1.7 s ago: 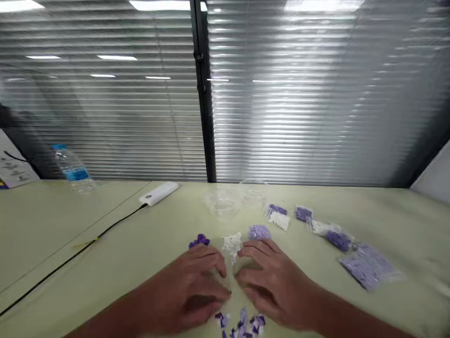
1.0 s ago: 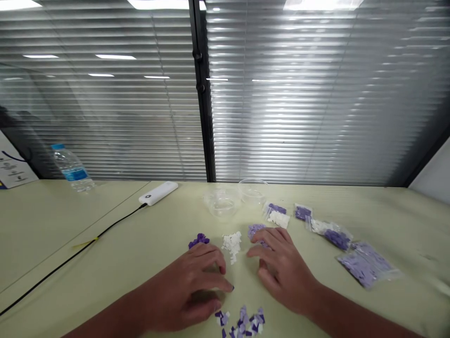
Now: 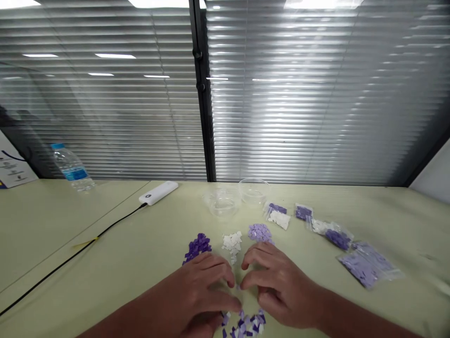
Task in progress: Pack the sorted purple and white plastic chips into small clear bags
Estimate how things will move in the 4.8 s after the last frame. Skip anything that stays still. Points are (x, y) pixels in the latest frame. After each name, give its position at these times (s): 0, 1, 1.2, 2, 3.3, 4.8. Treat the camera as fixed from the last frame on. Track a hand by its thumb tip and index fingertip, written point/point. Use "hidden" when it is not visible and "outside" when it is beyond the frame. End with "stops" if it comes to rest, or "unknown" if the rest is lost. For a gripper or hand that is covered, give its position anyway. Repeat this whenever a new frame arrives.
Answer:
light purple plastic chip: (242, 314) (237, 297) (235, 290) hidden hidden hidden
left hand: (214, 316)/(244, 319) (217, 309)/(236, 308) (214, 306)/(228, 310) (208, 326)/(229, 325) (215, 301)/(235, 302) (208, 270)/(221, 280)
right hand: (266, 289)/(246, 294) (267, 298)/(242, 306) (267, 293)/(238, 292) (262, 300)/(238, 298) (258, 297)/(237, 296) (267, 274)/(246, 264)

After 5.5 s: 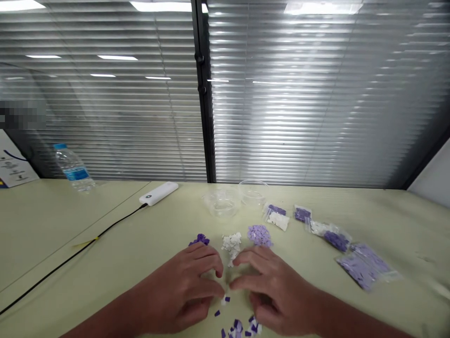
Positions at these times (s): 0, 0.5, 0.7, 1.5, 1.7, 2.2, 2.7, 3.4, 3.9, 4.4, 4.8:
dark purple plastic chip: (217, 313) (217, 313) (217, 313) (217, 294) (217, 290) (200, 273) (200, 273) (200, 273) hidden hidden hidden
dark purple plastic chip: hidden hidden hidden hidden hidden hidden hidden hidden hidden (237, 286) (230, 280)
left hand: (207, 296)/(226, 304) (210, 291)/(229, 297) (207, 290)/(234, 288) (228, 332)/(218, 286) (223, 283)/(211, 265) (208, 241)/(211, 238) (211, 253)/(210, 257) (207, 242)/(207, 245) (222, 304)/(236, 307) (217, 290)/(233, 296) (212, 290)/(233, 303)
right hand: (260, 301)/(231, 292) (261, 309)/(231, 303) (260, 306)/(228, 301) (262, 288)/(238, 282) (261, 286)/(237, 280) (261, 272)/(245, 268) (261, 275)/(244, 273) (267, 323)/(242, 331) (262, 300)/(237, 301) (265, 305)/(236, 303) (260, 291)/(233, 288)

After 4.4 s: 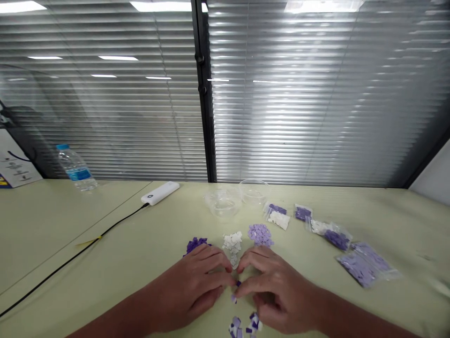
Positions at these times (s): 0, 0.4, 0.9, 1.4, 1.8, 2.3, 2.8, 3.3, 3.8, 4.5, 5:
dark purple plastic chip: (238, 284) (231, 278) (223, 272) hidden hidden hidden hidden hidden hidden hidden hidden
dark purple plastic chip: hidden hidden hidden hidden hidden (235, 286) (236, 287) (212, 261) hidden hidden hidden
left hand: (219, 288)/(235, 294) (214, 288)/(234, 300) (209, 272)/(221, 281) (207, 261)/(210, 268) (222, 295)/(239, 292) (220, 291)/(235, 288) (221, 298)/(238, 284) (210, 273)/(220, 278) (209, 272)/(212, 277) (220, 295)/(236, 290) (220, 294)/(237, 284)
right hand: (265, 302)/(238, 300) (261, 288)/(234, 286) (263, 298)/(234, 294) (260, 279)/(243, 284) (263, 277)/(248, 275) (261, 297)/(239, 296) (263, 296)/(238, 296) (263, 284)/(239, 276) (266, 308)/(240, 305) (262, 287)/(239, 282) (263, 288)/(240, 282)

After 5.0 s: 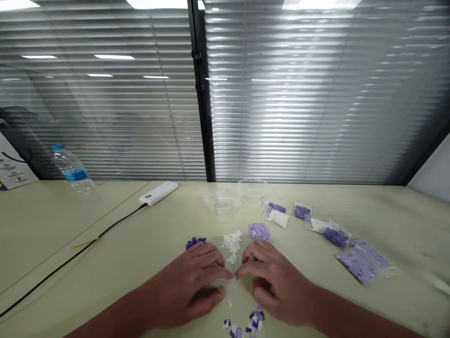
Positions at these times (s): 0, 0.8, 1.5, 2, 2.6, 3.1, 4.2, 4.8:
left hand: (219, 294)/(236, 283) (222, 306)/(234, 286) (222, 303)/(236, 288) (222, 309)/(235, 300) (206, 259)/(203, 264) (217, 305)/(221, 310) (220, 290)/(233, 286) (215, 282)/(234, 284)
right hand: (263, 286)/(239, 281) (262, 290)/(241, 294) (264, 293)/(238, 293) (262, 285)/(239, 287) (265, 254)/(261, 258) (259, 288)/(233, 271) (258, 286)/(236, 285) (263, 275)/(245, 274)

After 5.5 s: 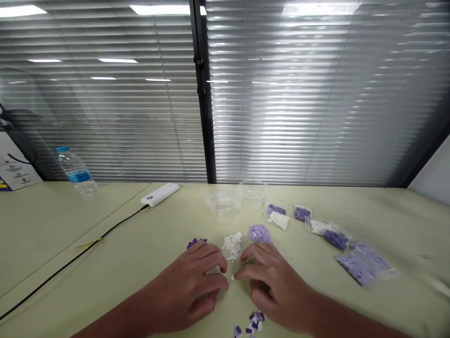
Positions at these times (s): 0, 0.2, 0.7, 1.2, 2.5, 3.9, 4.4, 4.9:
dark purple plastic chip: hidden hidden (236, 289) (234, 286) (235, 277) (232, 266) (229, 271) hidden
left hand: (213, 288)/(226, 292) (213, 301)/(236, 303) (215, 290)/(241, 293) (213, 285)/(241, 288) (219, 289)/(241, 290) (216, 286)/(237, 267) (215, 283)/(229, 279) (224, 313)/(243, 306)
right hand: (259, 289)/(237, 284) (260, 281)/(237, 271) (260, 284)/(241, 284) (259, 291)/(238, 290) (258, 288)/(238, 282) (262, 289)/(238, 275) (256, 282)/(237, 269) (264, 285)/(244, 283)

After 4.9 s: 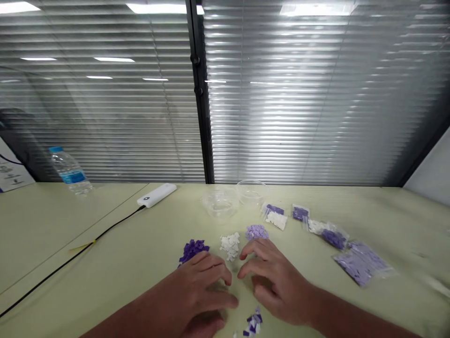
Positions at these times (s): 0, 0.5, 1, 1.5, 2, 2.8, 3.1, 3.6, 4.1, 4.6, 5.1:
left hand: (222, 316)/(241, 309) (215, 284)/(219, 294) (217, 291)/(223, 300) (221, 317)/(229, 318) outside (225, 331)/(243, 300) (234, 299)/(246, 267) (247, 267)/(243, 261) (245, 259)/(241, 255) (246, 261)/(241, 261) (246, 263)/(241, 262)
right hand: (262, 286)/(242, 285) (249, 322)/(225, 320) (263, 258)/(258, 258) (262, 269)/(244, 263) (267, 250)/(255, 231) (259, 253)/(250, 241) (261, 251)/(252, 240) (263, 252)/(252, 242) (265, 254)/(250, 245) (266, 253)/(253, 240) (265, 253)/(251, 241)

